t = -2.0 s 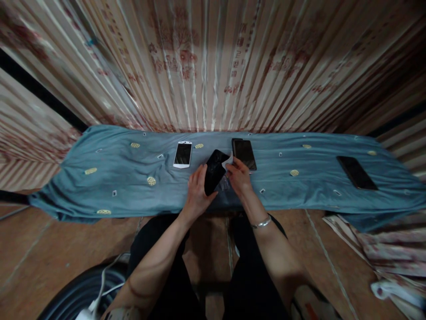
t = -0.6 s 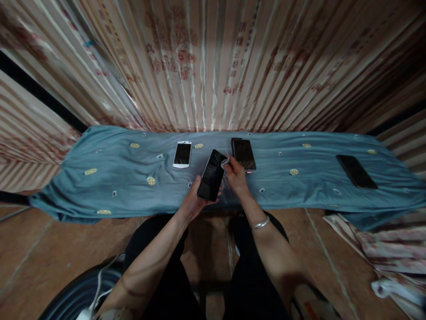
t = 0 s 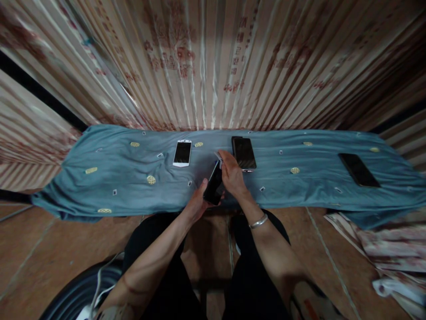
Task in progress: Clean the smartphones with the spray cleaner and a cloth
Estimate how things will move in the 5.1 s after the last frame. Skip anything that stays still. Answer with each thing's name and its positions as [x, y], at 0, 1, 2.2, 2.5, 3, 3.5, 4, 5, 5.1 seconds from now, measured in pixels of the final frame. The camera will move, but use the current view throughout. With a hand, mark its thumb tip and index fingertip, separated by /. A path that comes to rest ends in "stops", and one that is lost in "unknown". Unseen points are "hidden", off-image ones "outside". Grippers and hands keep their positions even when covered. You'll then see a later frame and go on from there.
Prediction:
black smartphone: [214, 182] [210, 175] [204, 169] [208, 171] [213, 179] [212, 179] [211, 175] [203, 170] [201, 168]
small grey cleaning cloth: [219, 158] [209, 169] [203, 179] [208, 175] [215, 166] [217, 163] [218, 163] [208, 170] [206, 173]
left hand: [208, 176]/[221, 185] [196, 176]/[211, 173] [190, 172]/[207, 171] [197, 174]/[210, 172] [207, 176]/[217, 178] [205, 177]/[217, 180] [202, 176]/[216, 178] [195, 171]/[208, 169] [194, 171]/[207, 169]
right hand: [223, 164]/[216, 150] [210, 181]/[199, 168] [204, 192]/[192, 181] [211, 185]/[199, 172] [218, 173]/[211, 159] [223, 168]/[216, 155] [222, 167]/[218, 155] [212, 175]/[206, 164] [210, 177]/[204, 166]

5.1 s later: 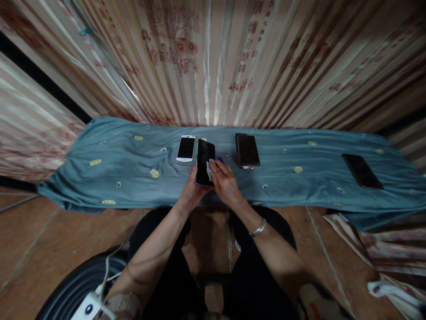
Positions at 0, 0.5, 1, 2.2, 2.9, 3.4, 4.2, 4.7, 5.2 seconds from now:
black smartphone: [205, 164] [202, 162] [196, 159] [207, 171] [211, 176] [211, 176] [208, 169] [203, 164] [199, 162]
small grey cleaning cloth: [210, 169] [207, 172] [196, 177] [204, 161] [212, 152] [213, 151] [218, 154] [211, 158] [205, 161]
left hand: [197, 166]/[211, 165] [194, 165]/[206, 164] [187, 162]/[203, 161] [201, 170]/[207, 167] [207, 172]/[214, 180] [208, 173]/[216, 179] [200, 169]/[211, 173] [194, 166]/[205, 169] [190, 165]/[205, 165]
right hand: [214, 173]/[208, 162] [210, 177]/[204, 167] [202, 182]/[193, 171] [208, 167]/[199, 153] [218, 159]/[210, 145] [219, 159]/[211, 144] [219, 157]/[219, 144] [212, 162]/[213, 151] [209, 166]/[206, 154]

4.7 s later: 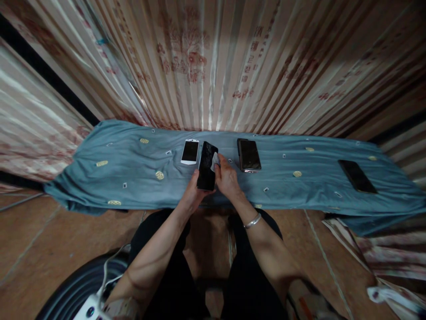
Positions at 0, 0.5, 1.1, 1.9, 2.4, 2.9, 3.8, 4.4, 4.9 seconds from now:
black smartphone: [208, 166] [204, 165] [200, 164] [195, 162] [196, 162] [199, 160] [205, 164] [208, 167] [200, 162]
small grey cleaning cloth: [215, 161] [209, 164] [207, 167] [203, 177] [202, 179] [199, 180] [210, 167] [205, 167] [192, 181]
left hand: [199, 168]/[209, 171] [196, 167]/[209, 167] [192, 168]/[204, 166] [187, 165]/[197, 163] [192, 165]/[201, 164] [197, 167]/[201, 171] unknown
right hand: [216, 165]/[216, 154] [213, 169]/[210, 157] [209, 172]/[205, 160] [206, 184]/[201, 171] [206, 183]/[201, 174] [199, 182]/[198, 173] [209, 168]/[210, 163] [208, 172]/[202, 164] [198, 187]/[189, 181]

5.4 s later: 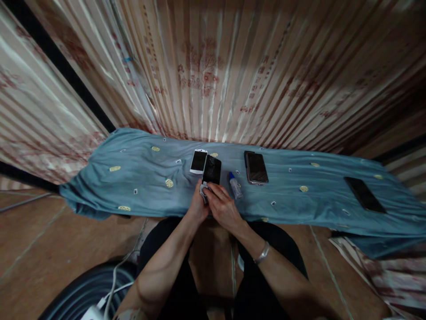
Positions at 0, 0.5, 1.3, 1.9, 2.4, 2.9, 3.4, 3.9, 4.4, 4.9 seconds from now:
black smartphone: [211, 174] [212, 176] [206, 172] [203, 170] [209, 173] [213, 176] [214, 174] [213, 176] [219, 185] [215, 183]
small grey cleaning cloth: [204, 189] [204, 191] [200, 187] [197, 181] [205, 171] [209, 174] [209, 173] [209, 171] [223, 164] [217, 167]
left hand: [202, 181]/[212, 183] [202, 182]/[214, 185] [198, 176]/[207, 180] [195, 175]/[202, 175] [201, 179]/[208, 173] [205, 180]/[213, 175] [205, 179]/[214, 173] [204, 181]/[214, 176] [216, 181]/[222, 188] [211, 181]/[218, 186]
right hand: [210, 198]/[201, 189] [210, 204]/[202, 190] [206, 200]/[196, 186] [202, 192]/[193, 179] [209, 182]/[202, 168] [214, 184]/[207, 171] [214, 184]/[207, 170] [214, 181]/[207, 167] [226, 174]/[221, 158] [223, 181]/[215, 165]

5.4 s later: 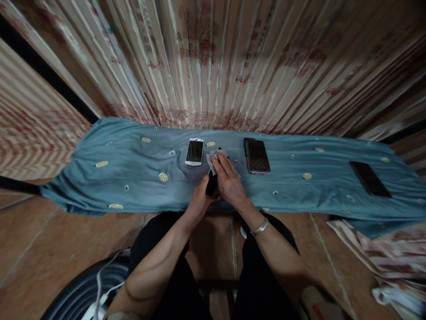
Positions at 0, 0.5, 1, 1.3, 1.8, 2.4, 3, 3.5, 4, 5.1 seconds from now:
black smartphone: [214, 176] [216, 178] [213, 175] [215, 174] [215, 178] [215, 173] [213, 169] [209, 166] [207, 165] [203, 162]
small grey cleaning cloth: [212, 160] [216, 157] [212, 163] [212, 162] [218, 155] [223, 156] [222, 159] [216, 164] [215, 165] [207, 178]
left hand: [210, 174]/[217, 178] [213, 175]/[219, 183] [208, 174]/[214, 175] [209, 174]/[214, 175] [213, 174]/[219, 182] [210, 174]/[218, 179] [205, 170]/[215, 174] [200, 169]/[211, 169] [197, 167]/[209, 165] [193, 165]/[205, 162]
right hand: [220, 173]/[210, 156] [224, 169]/[215, 154] [215, 177]/[205, 164] [216, 176]/[205, 163] [223, 168]/[219, 150] [225, 166]/[224, 149] [223, 166]/[223, 152] [217, 173]/[215, 158] [215, 175]/[212, 160] [209, 185]/[206, 171]

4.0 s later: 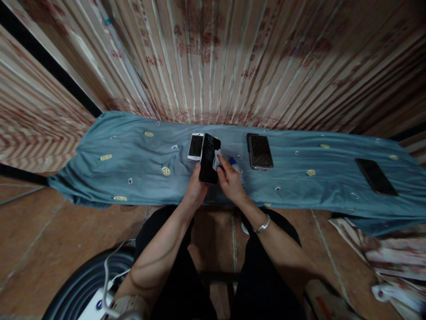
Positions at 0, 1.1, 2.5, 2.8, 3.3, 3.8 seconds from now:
black smartphone: [210, 159] [205, 156] [215, 158] [221, 163] [226, 170] [221, 165]
small grey cleaning cloth: [217, 160] [210, 172] [212, 162] [221, 155] [232, 151] [219, 157]
left hand: [200, 162]/[211, 159] [195, 159]/[207, 157] [207, 165]/[217, 160] [212, 167]/[222, 165] [222, 168]/[230, 174] [213, 167]/[222, 167]
right hand: [218, 170]/[215, 155] [212, 179]/[209, 166] [215, 170]/[210, 158] [224, 162]/[219, 150] [234, 156]/[231, 144] [224, 166]/[218, 150]

